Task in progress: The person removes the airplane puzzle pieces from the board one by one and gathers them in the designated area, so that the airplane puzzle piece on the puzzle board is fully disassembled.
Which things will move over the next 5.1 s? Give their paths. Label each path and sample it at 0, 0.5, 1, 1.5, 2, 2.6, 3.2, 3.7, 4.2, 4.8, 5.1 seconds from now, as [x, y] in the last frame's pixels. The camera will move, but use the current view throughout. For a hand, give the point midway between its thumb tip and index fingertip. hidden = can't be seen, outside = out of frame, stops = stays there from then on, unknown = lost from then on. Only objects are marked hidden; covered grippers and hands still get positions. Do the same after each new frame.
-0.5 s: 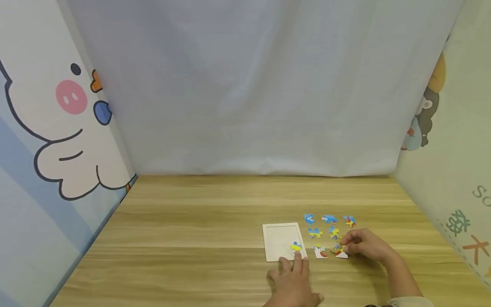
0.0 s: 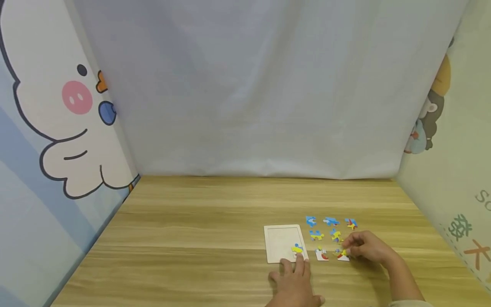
yellow, blue and white corner puzzle piece: [298, 249] [298, 249] [298, 249] [298, 249] [298, 249] [298, 251] [298, 250] [302, 250] [316, 250] [335, 253] [345, 255]
left hand: [309, 272] [310, 273] [295, 262] [282, 248] stops
right hand: [336, 244] [332, 239] [322, 234] [303, 237] [293, 243] [292, 245] [295, 241] [297, 239] [310, 240] [327, 239] [336, 242]

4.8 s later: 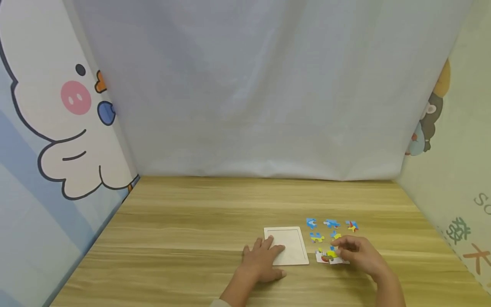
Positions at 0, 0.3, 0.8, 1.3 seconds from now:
yellow, blue and white corner puzzle piece: [334, 255] [344, 257] [362, 258] [365, 257]
right hand: [326, 241] [336, 244] [354, 247] [357, 247]

